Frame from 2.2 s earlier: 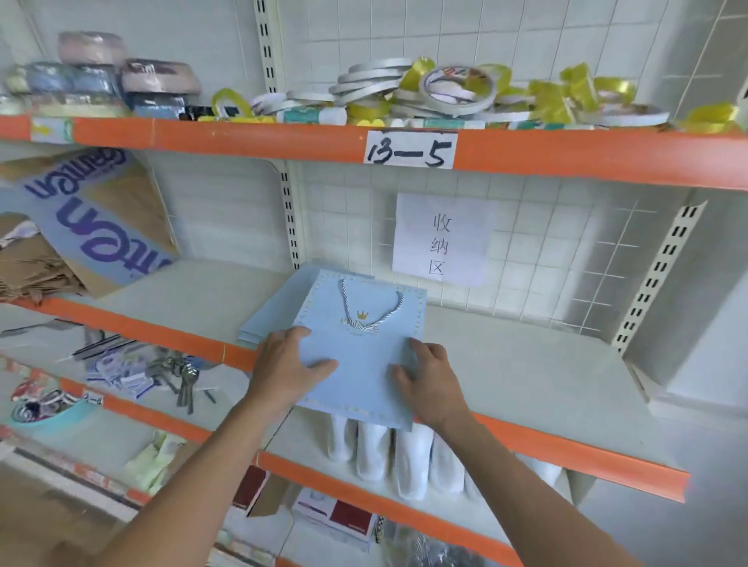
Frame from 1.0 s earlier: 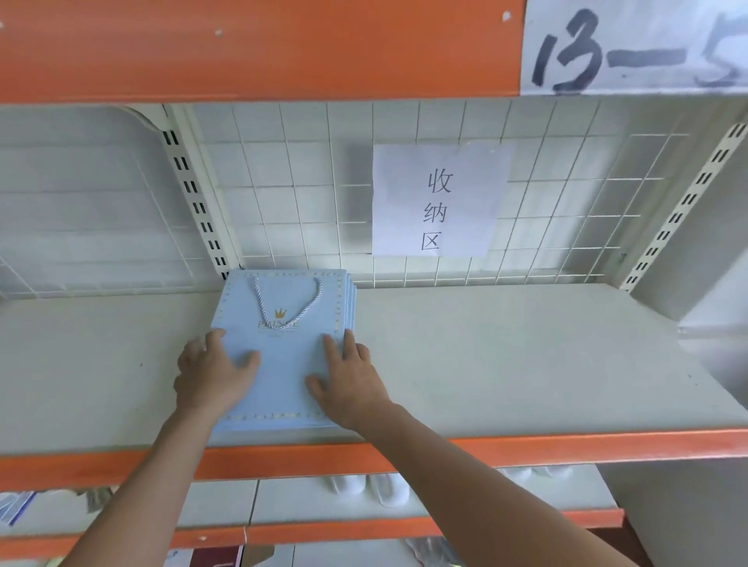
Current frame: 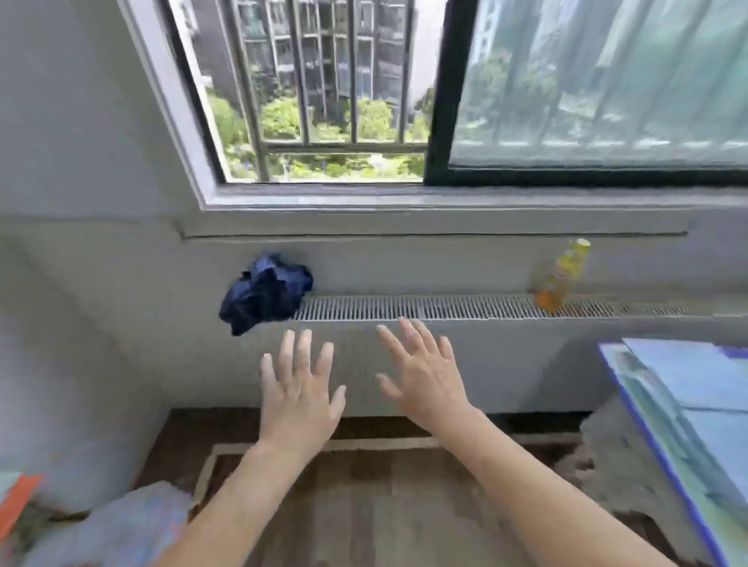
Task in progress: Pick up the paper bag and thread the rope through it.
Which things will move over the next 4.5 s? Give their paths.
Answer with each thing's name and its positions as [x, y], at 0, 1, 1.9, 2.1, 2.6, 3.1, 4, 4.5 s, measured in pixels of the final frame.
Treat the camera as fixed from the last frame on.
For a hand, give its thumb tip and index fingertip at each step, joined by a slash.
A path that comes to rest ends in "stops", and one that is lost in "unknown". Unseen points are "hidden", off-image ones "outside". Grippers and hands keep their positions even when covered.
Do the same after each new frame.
light blue paper bag: [707, 403] [707, 403] outside outside outside outside outside outside
left hand: [332, 401]/[317, 352] outside/[723, 464] outside outside outside outside outside outside
right hand: [370, 373]/[376, 323] outside outside outside outside outside outside outside

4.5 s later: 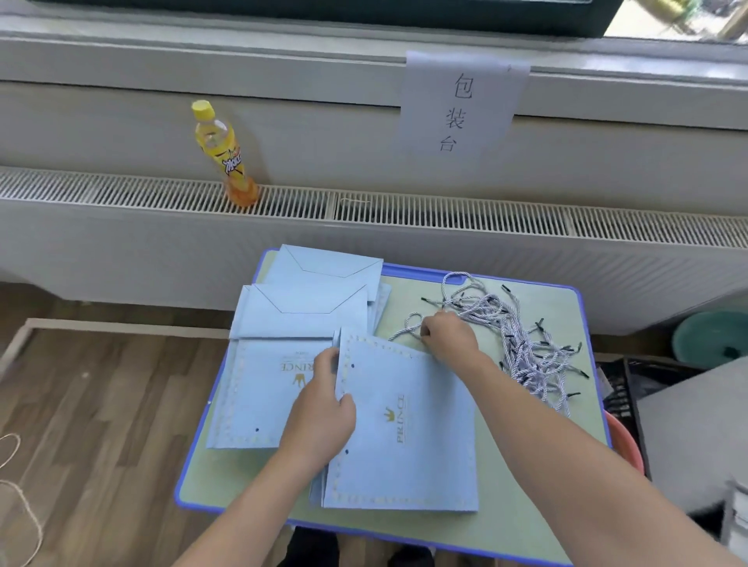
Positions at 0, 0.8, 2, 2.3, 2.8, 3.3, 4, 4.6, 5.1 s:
light blue paper bag: [403, 427] [438, 453] [423, 444] [421, 443] [432, 444] [444, 443] [470, 437] [460, 419] [451, 407]
white rope with black tips: [411, 326] [409, 380] [436, 378] [426, 373] [423, 366] [424, 354] hidden hidden [431, 364]
left hand: [344, 394]/[349, 350] [421, 385]/[416, 395] [377, 381]/[373, 351] [381, 383]/[399, 365] [380, 386]/[423, 364] [409, 355]/[424, 347] [399, 365]/[413, 359] [404, 376]/[423, 382] [400, 374]/[398, 337]
right hand: [433, 331]/[426, 330] [416, 353]/[416, 350] [418, 371]/[410, 365] [409, 366]/[403, 361] [406, 353]/[399, 358] [422, 365]/[420, 352] [457, 357]/[462, 362] [436, 358]/[424, 360] [437, 375]/[434, 362]

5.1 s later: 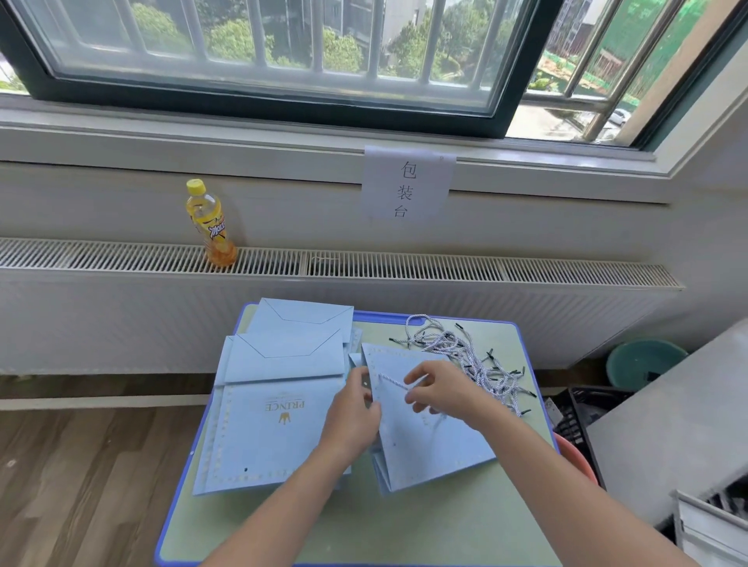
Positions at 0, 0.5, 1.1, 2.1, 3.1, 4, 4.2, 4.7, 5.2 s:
light blue paper bag: [423, 421] [415, 421] [419, 423] [416, 403] [428, 409] [431, 407] [436, 402] [425, 391] [428, 391]
white rope with black tips: [403, 386] [395, 385] [404, 381] [417, 382] [420, 392] [416, 392] [417, 386] [420, 383] [424, 390]
left hand: [378, 397]/[374, 366] [382, 394]/[390, 400] [409, 407]/[404, 402] [389, 410]/[374, 366] [387, 434]/[390, 411] [390, 434]/[400, 412] [388, 433]/[403, 406] [402, 411]/[411, 409] [410, 420]/[417, 427]
right hand: [409, 395]/[406, 385] [397, 367]/[397, 349] [404, 365]/[406, 351] [417, 415]/[418, 414] [411, 435]/[422, 439] [408, 435]/[409, 438] [391, 427]/[405, 433] [423, 427]/[425, 427] [428, 420]/[426, 405]

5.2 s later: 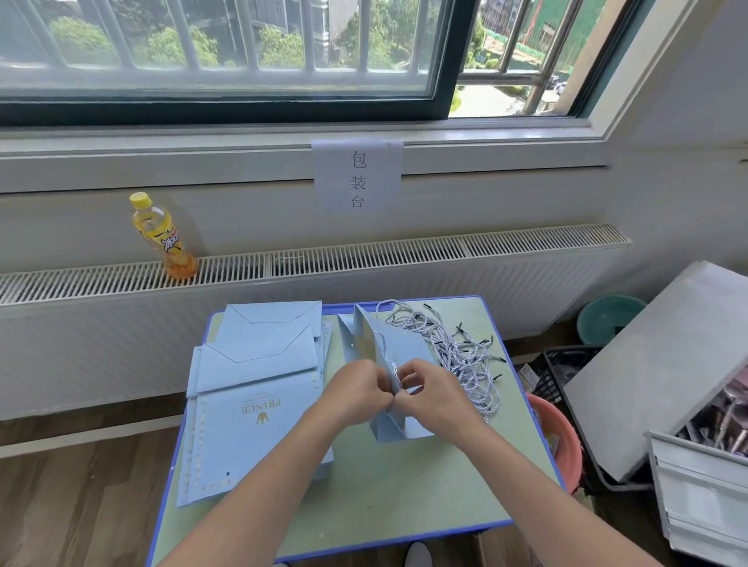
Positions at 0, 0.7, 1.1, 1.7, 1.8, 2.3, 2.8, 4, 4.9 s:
light blue paper bag: [395, 368] [407, 365] [420, 358] [390, 417] [384, 421] [365, 424] [369, 433] [369, 445] [368, 432]
white rope with black tips: [390, 368] [421, 385] hidden hidden hidden hidden hidden hidden hidden
white rope with black tips: hidden hidden hidden hidden hidden [399, 337] [367, 370] [357, 444] [378, 437]
left hand: [381, 399]/[388, 404] [392, 361]/[383, 368] [422, 345]/[398, 356] [384, 348]/[383, 356] [359, 358]/[367, 363] [328, 374]/[341, 364] [345, 376]/[355, 386] [344, 380]/[354, 397] [338, 390]/[329, 360]
right hand: [397, 396]/[394, 382] [432, 373]/[424, 366] [459, 329]/[456, 342] [424, 333]/[417, 328] [423, 349]/[416, 344] [400, 352]/[398, 349] [370, 375]/[367, 376] [363, 407]/[353, 405] [357, 379]/[352, 380]

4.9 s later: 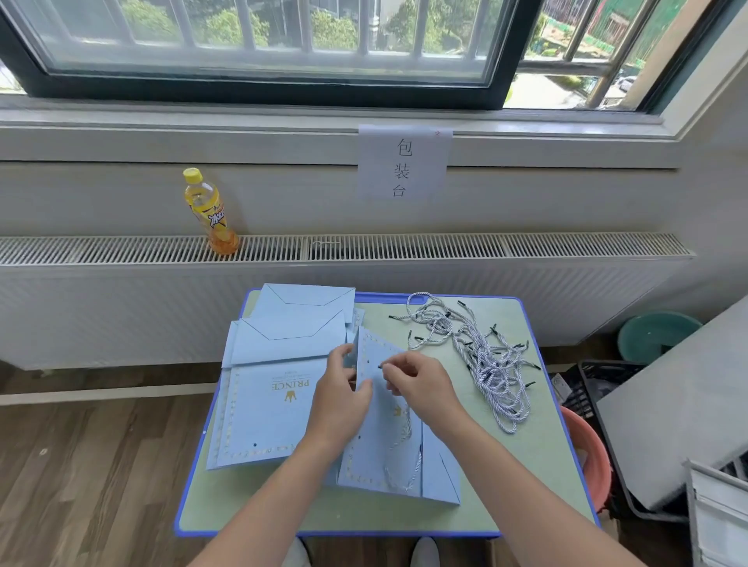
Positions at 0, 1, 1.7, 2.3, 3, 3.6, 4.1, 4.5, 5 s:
light blue paper bag: [395, 423] [405, 419] [412, 413] [425, 418] [415, 400] [415, 400] [412, 378] [414, 377] [420, 374]
white rope with black tips: [404, 430] [407, 425] [430, 395] [402, 369] [395, 383] [389, 365] [404, 355] [410, 356] [414, 350]
left hand: [368, 379]/[361, 347] [365, 368]/[396, 342] [376, 358]/[380, 359] [398, 383]/[391, 402] [374, 392]/[394, 386] [385, 372]/[386, 377] [385, 382]/[372, 347] [383, 386]/[394, 376] [391, 394]/[408, 370]
right hand: [387, 370]/[382, 370] [386, 359]/[390, 352] [418, 361]/[418, 359] [404, 361]/[395, 362] [395, 365]/[398, 360] [398, 381]/[401, 396] [403, 392]/[401, 388] [405, 401]/[409, 397] [401, 390]/[406, 390]

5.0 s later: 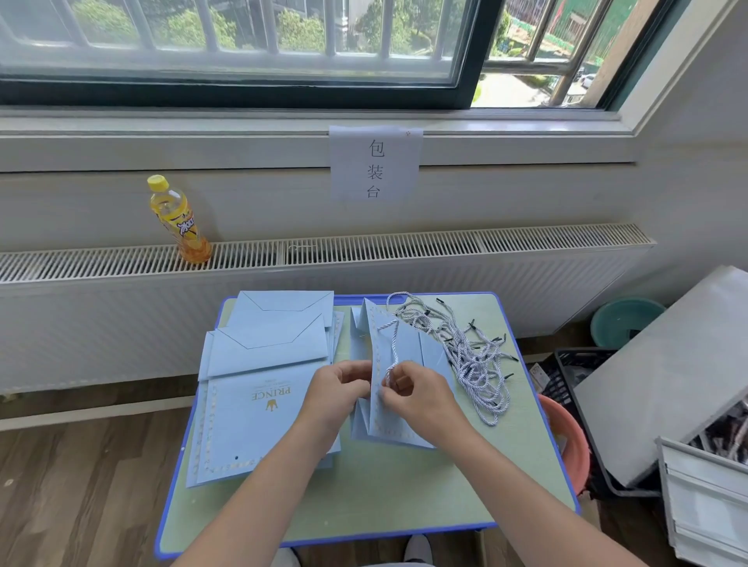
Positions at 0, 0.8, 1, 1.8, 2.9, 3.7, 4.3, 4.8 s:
light blue paper bag: [400, 374] [409, 374] [413, 373] [384, 365] [359, 372] [351, 374] [348, 374] [372, 372]
white rope with black tips: [393, 351] [408, 354] [418, 350] [417, 337] [380, 320] [375, 358] [380, 360] hidden
left hand: [372, 396]/[388, 371] [399, 382]/[407, 371] [398, 375]/[412, 380] [382, 319]/[381, 287] [393, 339]/[371, 340] [385, 338]/[363, 342] [381, 337]/[361, 341] [359, 318]/[351, 292]
right hand: [382, 391]/[387, 392] [412, 365]/[413, 363] [420, 364]/[420, 362] [416, 357]/[409, 345] [376, 328]/[369, 333] [369, 382]/[369, 386] [370, 386]/[372, 390] [379, 326]/[377, 319]

